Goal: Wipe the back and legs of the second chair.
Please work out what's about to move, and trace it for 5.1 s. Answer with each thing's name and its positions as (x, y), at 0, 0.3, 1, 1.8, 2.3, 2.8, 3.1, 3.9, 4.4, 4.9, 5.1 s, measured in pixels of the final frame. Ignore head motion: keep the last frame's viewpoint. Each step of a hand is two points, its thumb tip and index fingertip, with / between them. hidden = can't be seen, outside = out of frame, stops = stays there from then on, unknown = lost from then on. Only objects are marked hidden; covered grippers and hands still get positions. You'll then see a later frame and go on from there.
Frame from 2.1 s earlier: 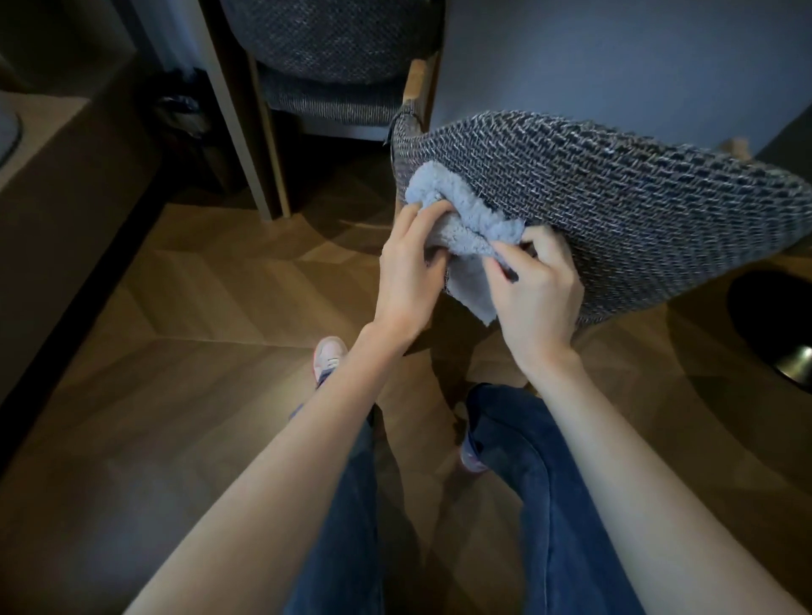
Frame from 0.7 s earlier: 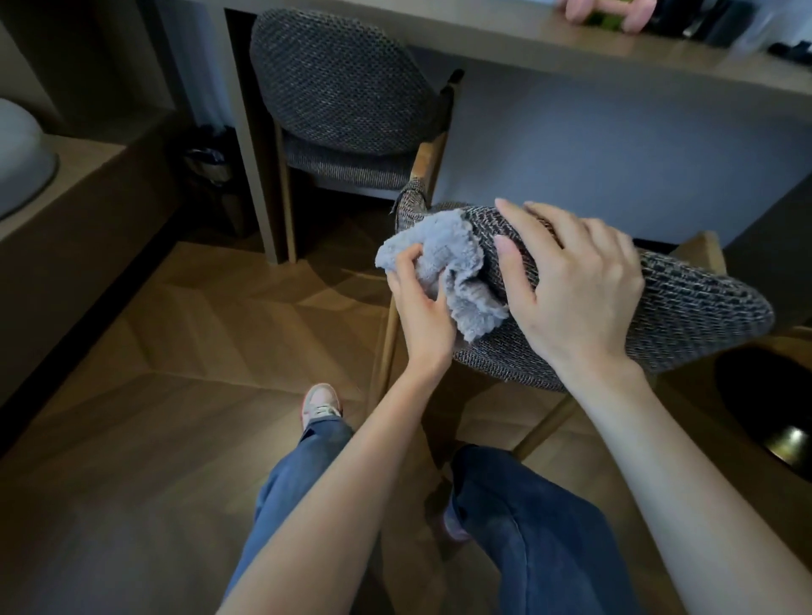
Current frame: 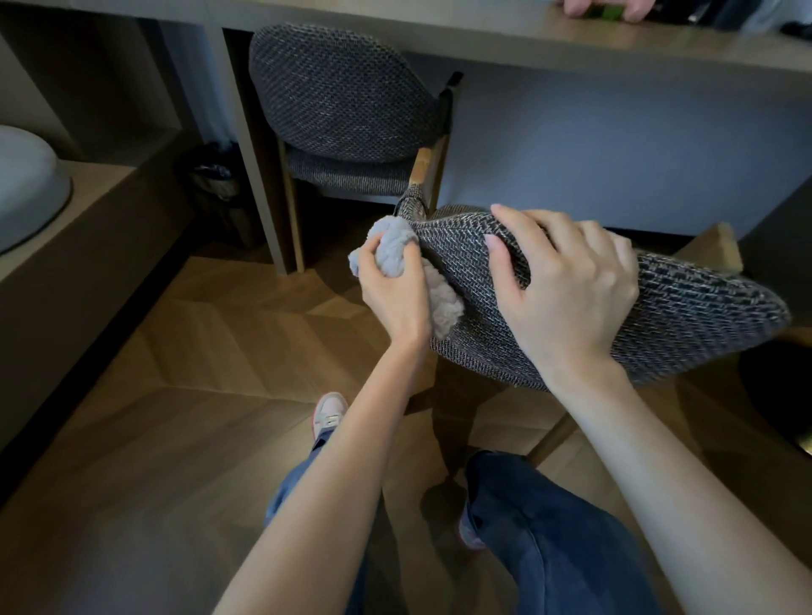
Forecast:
light grey cleaning cloth: (403, 260) (402, 250) (401, 265) (396, 240) (406, 239) (401, 263) (408, 294) (446, 349) (462, 257) (449, 316) (433, 343)
left hand: (407, 242)/(385, 233) (411, 232)/(389, 226) (389, 252)/(383, 248) (387, 225)/(384, 222) (400, 221)/(385, 216) (394, 258)/(383, 251) (395, 288)/(386, 284) (435, 336)/(418, 335) (471, 244)/(448, 231) (439, 306)/(417, 299) (421, 324)/(409, 314)
right hand: (506, 225)/(512, 202) (508, 223)/(511, 202) (510, 222)/(510, 203) (509, 220)/(506, 203) (511, 220)/(507, 204) (512, 219)/(505, 206) (510, 217)/(506, 204) (564, 224)/(547, 214) (582, 220)/(556, 217) (591, 220)/(560, 215) (572, 248)/(554, 215)

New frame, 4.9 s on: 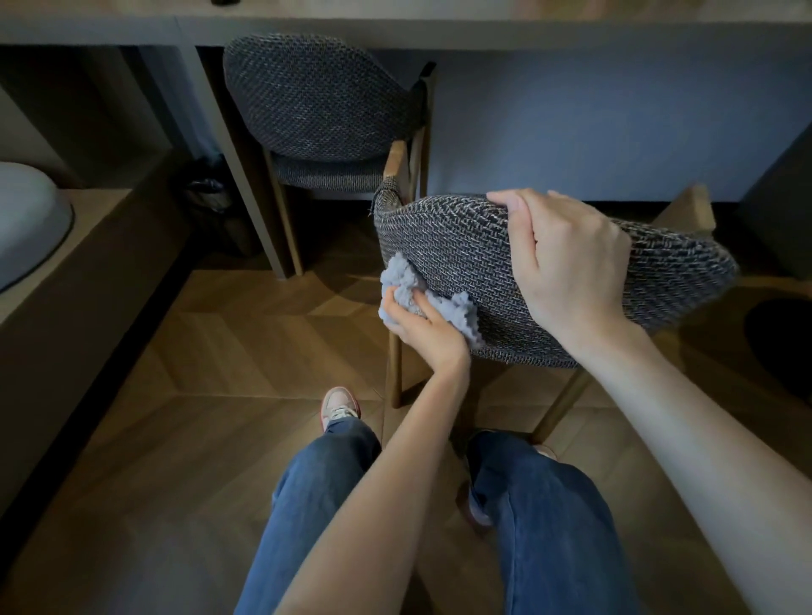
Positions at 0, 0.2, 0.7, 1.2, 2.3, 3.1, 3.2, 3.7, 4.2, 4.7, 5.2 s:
light grey cleaning cloth: (425, 299) (412, 326) (466, 432) (522, 478) (426, 346) (451, 336) (456, 339) (583, 337) (592, 312) (517, 322) (488, 319)
left hand: (414, 291)/(394, 286) (399, 309)/(387, 301) (445, 381)/(449, 354) (455, 423)/(447, 370) (396, 301)/(393, 296) (410, 272)/(394, 259) (411, 275)/(393, 260) (454, 309)/(443, 275) (438, 321)/(453, 294) (438, 323)/(455, 297) (431, 327)/(452, 300)
right hand: (526, 191)/(503, 190) (514, 219)/(498, 191) (514, 409)/(530, 342) (623, 413)/(596, 415) (442, 322)/(459, 304) (466, 318)/(465, 311) (472, 322)/(470, 316) (597, 334)/(597, 326) (595, 294)/(612, 285) (517, 333)/(515, 317) (484, 331)/(485, 314)

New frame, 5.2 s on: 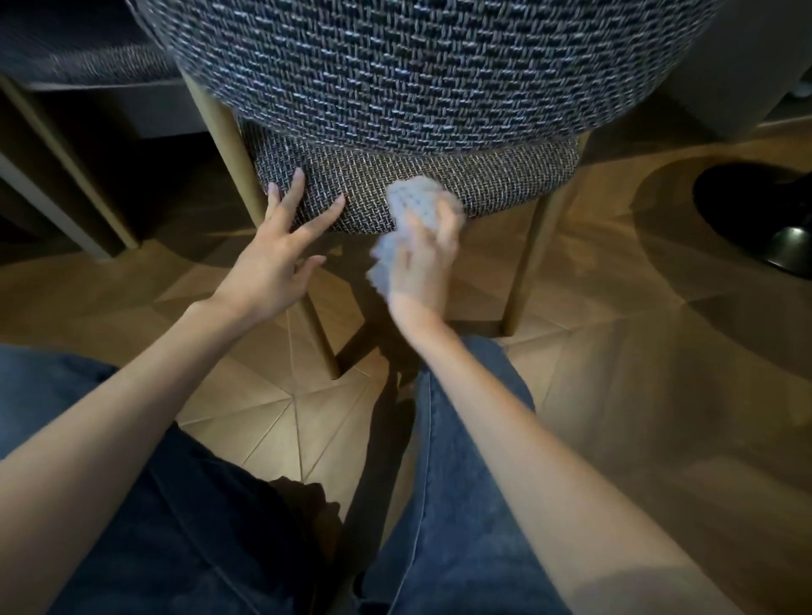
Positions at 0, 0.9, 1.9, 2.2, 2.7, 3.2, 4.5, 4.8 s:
light grey cleaning cloth: (409, 222) (303, 196) (380, 201) (428, 298) (295, 260) (209, 248) (214, 116) (229, 144)
left hand: (313, 261)/(337, 201) (207, 218)/(205, 179) (235, 225)/(248, 205) (305, 257)/(313, 228) (279, 276)/(266, 248) (182, 259)/(202, 160) (229, 100)/(183, 75) (237, 145)/(229, 152)
right hand: (405, 244)/(401, 215) (285, 236)/(261, 225) (363, 251)/(352, 257) (450, 302)/(422, 276) (323, 243)/(324, 231) (232, 207)/(201, 202) (263, 186)/(271, 126) (256, 228)/(258, 157)

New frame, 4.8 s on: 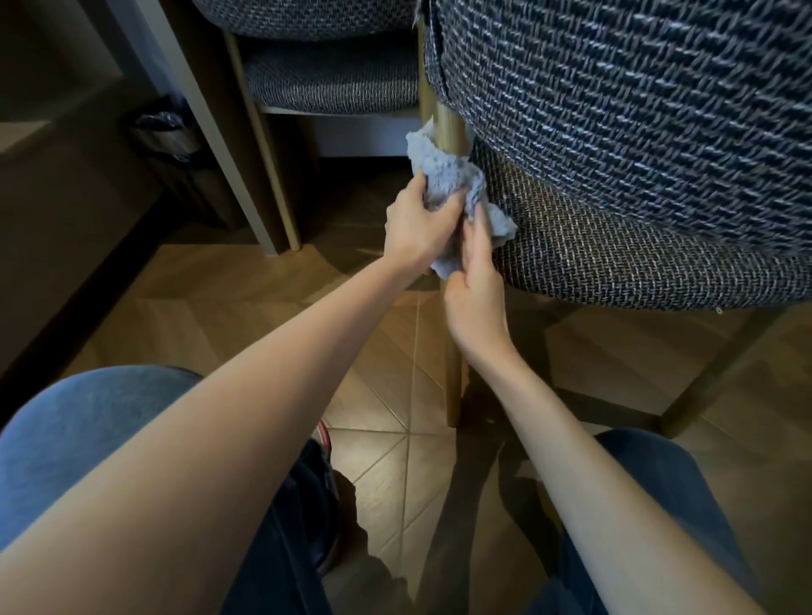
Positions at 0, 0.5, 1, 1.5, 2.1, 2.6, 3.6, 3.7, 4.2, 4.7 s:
light grey cleaning cloth: (454, 188) (459, 300) (457, 363) (458, 355) (417, 160) (449, 292) outside outside outside (809, 319)
left hand: (461, 189)/(448, 194) (461, 295)/(452, 284) (462, 376)/(456, 359) (459, 361)/(459, 345) (430, 168)/(430, 145) (447, 282)/(457, 292) outside outside (811, 295)/outside (805, 296)/outside
right hand: (455, 273)/(478, 204) (463, 345)/(471, 296) (460, 390)/(460, 366) (467, 366)/(462, 345) (454, 290)/(456, 231) (478, 335)/(471, 298) outside outside outside outside

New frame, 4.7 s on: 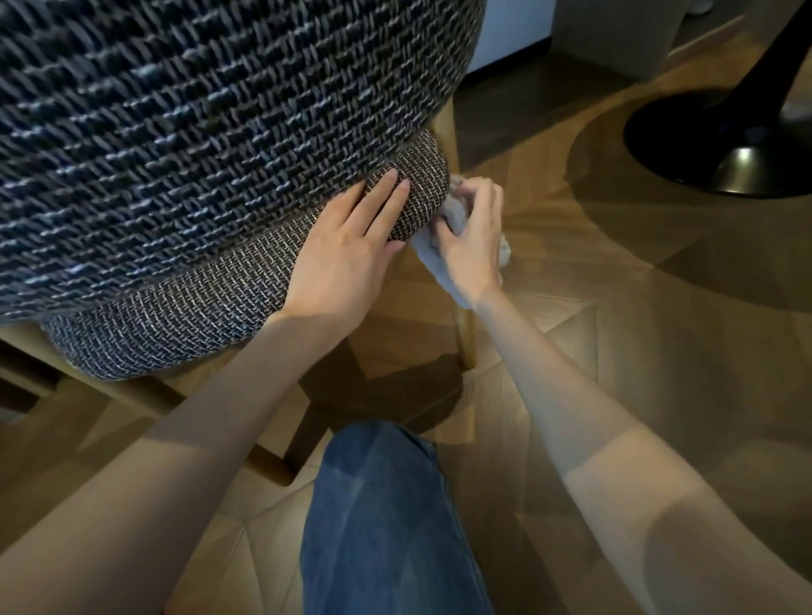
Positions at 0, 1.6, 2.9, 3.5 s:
light grey cleaning cloth: (449, 238) (447, 265) outside outside
left hand: (395, 237)/(396, 177) (391, 234)/(392, 173) outside outside
right hand: (444, 219)/(457, 200) (468, 237)/(461, 248) outside outside

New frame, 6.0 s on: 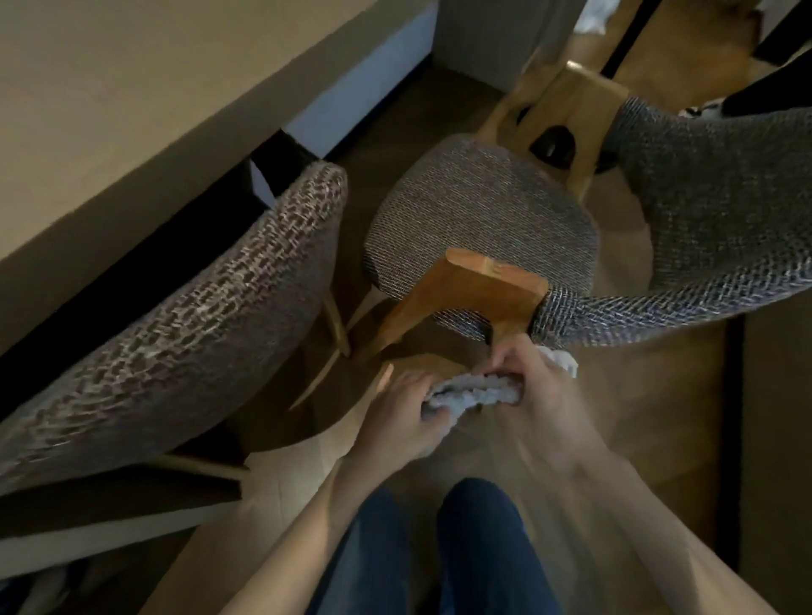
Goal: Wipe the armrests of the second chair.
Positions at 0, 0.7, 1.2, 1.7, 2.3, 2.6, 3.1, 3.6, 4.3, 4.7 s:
light grey cleaning cloth: (476, 391) (503, 357) (495, 348) (494, 398) (496, 392) (503, 361) (440, 350) (418, 315) (380, 355) (364, 363)
left hand: (452, 406)/(453, 385) (484, 334)/(463, 335) (496, 352)/(487, 345) (485, 399)/(481, 389) (487, 387)/(482, 377) (492, 357)/(484, 341) (423, 347)/(411, 333) (415, 310)/(405, 288) (371, 351)/(374, 344) (357, 361)/(360, 353)
right hand: (491, 392)/(483, 373) (539, 349)/(568, 370) (513, 355)/(526, 348) (495, 399)/(508, 398) (504, 390)/(513, 389) (517, 361)/(527, 364) (451, 342)/(461, 347) (436, 319)/(450, 315) (385, 355)/(392, 350) (370, 364)/(373, 360)

